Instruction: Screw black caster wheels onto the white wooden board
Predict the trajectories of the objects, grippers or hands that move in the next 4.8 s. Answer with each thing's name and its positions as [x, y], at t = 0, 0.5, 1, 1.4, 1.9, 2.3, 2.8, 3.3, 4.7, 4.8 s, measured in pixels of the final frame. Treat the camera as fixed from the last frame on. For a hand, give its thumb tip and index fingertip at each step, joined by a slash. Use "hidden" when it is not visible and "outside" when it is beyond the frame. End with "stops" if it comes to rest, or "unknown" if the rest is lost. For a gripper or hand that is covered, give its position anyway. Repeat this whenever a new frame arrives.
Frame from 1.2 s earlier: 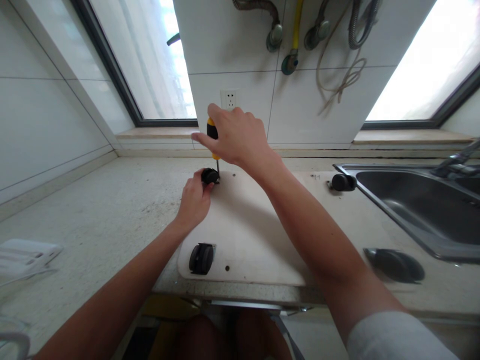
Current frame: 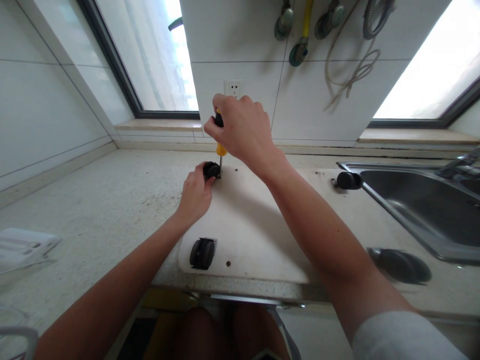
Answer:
black caster wheel: [212, 171] [211, 171] [210, 170] [209, 170] [208, 170] [204, 169] stops
right hand: [217, 119]/[217, 122] [207, 126]/[214, 125] [211, 125]/[212, 120] [210, 123]/[216, 122] [211, 125]/[211, 120] [207, 121]/[212, 120] [201, 129]/[196, 118] [208, 122]/[208, 113] [214, 117]/[199, 89] [210, 115]/[196, 86]

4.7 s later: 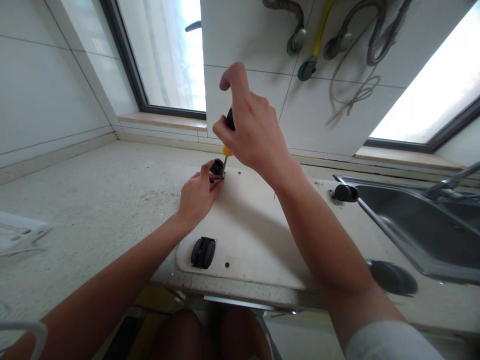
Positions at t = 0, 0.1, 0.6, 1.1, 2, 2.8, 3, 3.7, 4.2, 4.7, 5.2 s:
yellow and black screwdriver: [229, 136] [228, 135] [249, 104] [236, 118] [216, 145] [217, 147] [216, 149] [218, 144] [216, 146] [220, 143] [219, 143]
left hand: [218, 181]/[215, 161] [220, 180]/[216, 165] [154, 173]/[150, 171] [150, 171]/[144, 175] [208, 180]/[216, 166] stops
right hand: [230, 121]/[219, 93] [228, 119]/[218, 90] [256, 76]/[248, 35] [236, 100]/[233, 69] [214, 128]/[203, 115] [210, 132]/[210, 126] [209, 132]/[203, 126] [204, 127]/[216, 130] [209, 129]/[215, 131] [214, 129]/[214, 125] [215, 131]/[218, 126]

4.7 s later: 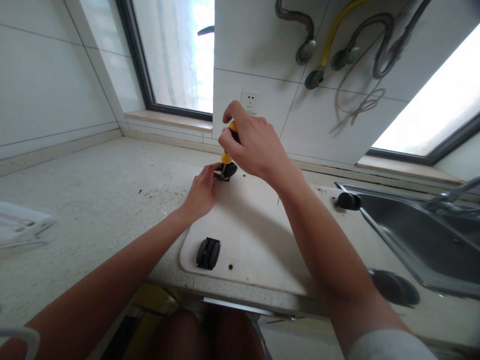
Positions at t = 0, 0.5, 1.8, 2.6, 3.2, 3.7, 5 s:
yellow and black screwdriver: [229, 146] [229, 145] [228, 144] [218, 144] [215, 148] [219, 145] [219, 146]
right hand: [226, 132]/[225, 128] [226, 134]/[228, 129] [224, 131]/[221, 127] [225, 141]/[210, 124] [215, 147]/[204, 138] [221, 139]/[210, 131] [214, 137]/[212, 130]

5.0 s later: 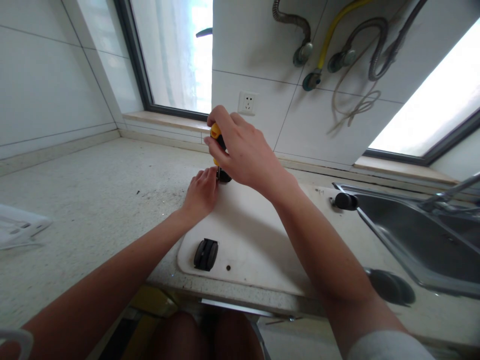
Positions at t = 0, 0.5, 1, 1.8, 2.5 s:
yellow and black screwdriver: [217, 147] [220, 146] [218, 143] [234, 120] [255, 128]
left hand: [214, 182]/[220, 175] [214, 180]/[220, 173] [216, 178]/[219, 175] [165, 175]/[169, 171] [186, 152]/[180, 161]
right hand: [212, 138]/[210, 131] [218, 137]/[214, 132] [211, 138]/[214, 133] [236, 112]/[231, 104] [275, 120]/[278, 125]

